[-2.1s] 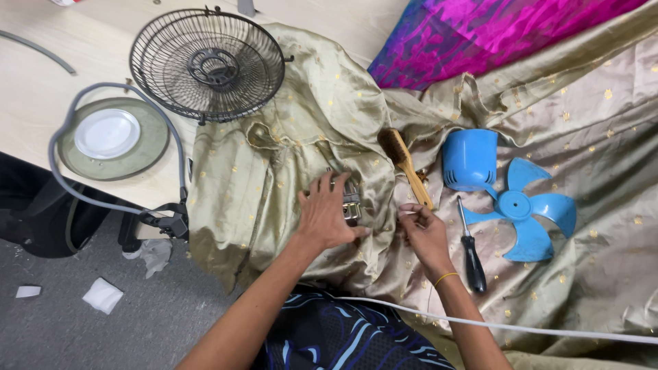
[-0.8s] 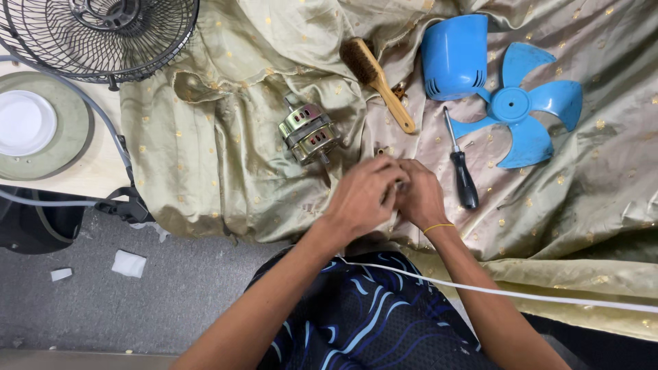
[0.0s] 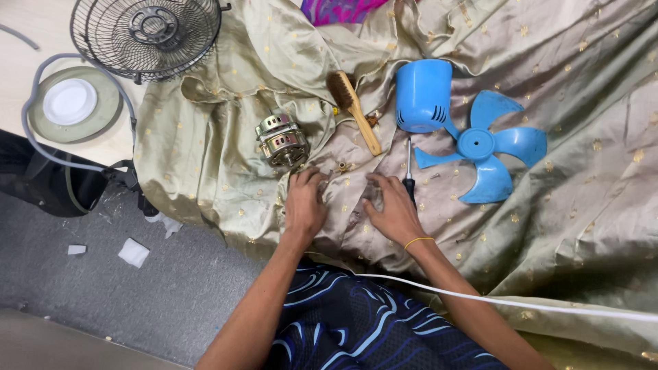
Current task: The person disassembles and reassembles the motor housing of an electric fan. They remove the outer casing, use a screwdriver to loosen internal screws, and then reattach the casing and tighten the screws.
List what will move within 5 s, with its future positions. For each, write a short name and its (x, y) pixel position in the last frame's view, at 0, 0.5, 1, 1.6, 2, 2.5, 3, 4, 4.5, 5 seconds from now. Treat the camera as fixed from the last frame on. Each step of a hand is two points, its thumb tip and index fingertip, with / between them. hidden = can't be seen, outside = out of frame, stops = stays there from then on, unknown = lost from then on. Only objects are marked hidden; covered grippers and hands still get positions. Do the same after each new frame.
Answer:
metal fan motor: (283, 140) (283, 140) (283, 140) (283, 140) (283, 140) (283, 140) (255, 138) (226, 141) (241, 141) (230, 142)
black-handled screwdriver: (408, 181) (408, 181) (408, 181) (408, 181) (415, 186) (426, 180) (400, 182) (400, 182) (400, 182) (412, 182)
left hand: (314, 194)/(324, 175) (328, 196)/(318, 175) (299, 199)/(306, 196) (295, 189)/(305, 175) (268, 178)/(241, 159) (272, 191)/(236, 161) (271, 168)/(222, 120) (226, 158)/(214, 108) (238, 168)/(210, 114) (251, 161)/(220, 117)
right hand: (365, 201)/(369, 175) (337, 198)/(314, 165) (324, 176)/(321, 165) (352, 196)/(367, 168) (409, 208)/(425, 186) (432, 196)/(438, 182) (339, 151)/(354, 130) (285, 150)/(290, 134) (385, 170)/(402, 161) (416, 196)/(428, 193)

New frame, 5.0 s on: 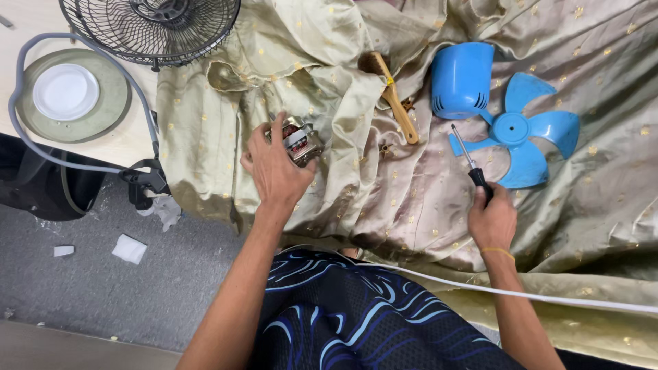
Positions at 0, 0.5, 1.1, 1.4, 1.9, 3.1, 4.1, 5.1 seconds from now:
black-handled screwdriver: (476, 175) (366, 185) (361, 176) (353, 182) (355, 176) (345, 169) (345, 172) (343, 177)
left hand: (316, 161)/(284, 116) (322, 158)/(302, 127) (322, 161)/(303, 132) (320, 159)/(301, 131) (320, 155)/(303, 128) (315, 149)/(298, 121) stops
right hand: (480, 189)/(489, 185) (375, 200)/(376, 185) (371, 190)/(367, 176) (368, 184)/(345, 194) (366, 180)/(359, 192) (358, 182)/(363, 174) (353, 183)/(354, 198) (357, 173)/(331, 184)

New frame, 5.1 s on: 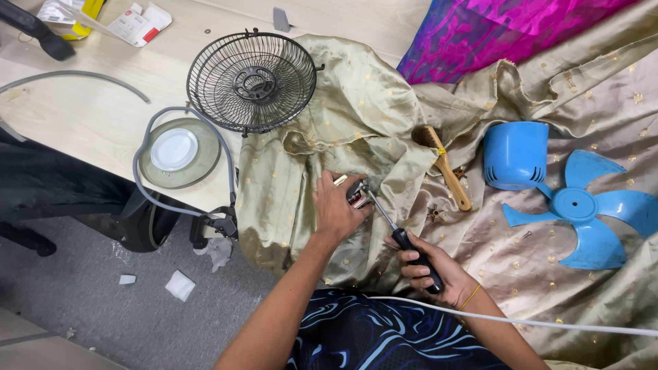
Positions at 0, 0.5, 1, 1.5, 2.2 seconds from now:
metal fan motor: (356, 193) (356, 194) (354, 196) (356, 202) (329, 185)
black-handled screwdriver: (399, 235) (401, 231) (435, 224) (438, 208) (396, 179)
left hand: (374, 212)/(364, 180) (373, 213)/(362, 178) (372, 210)/(353, 175) (370, 222)/(357, 177) (188, 96)/(183, 84)
right hand: (412, 232)/(385, 239) (406, 242)/(405, 243) (436, 233)/(445, 226) (438, 211)/(449, 193) (191, 116)/(195, 105)

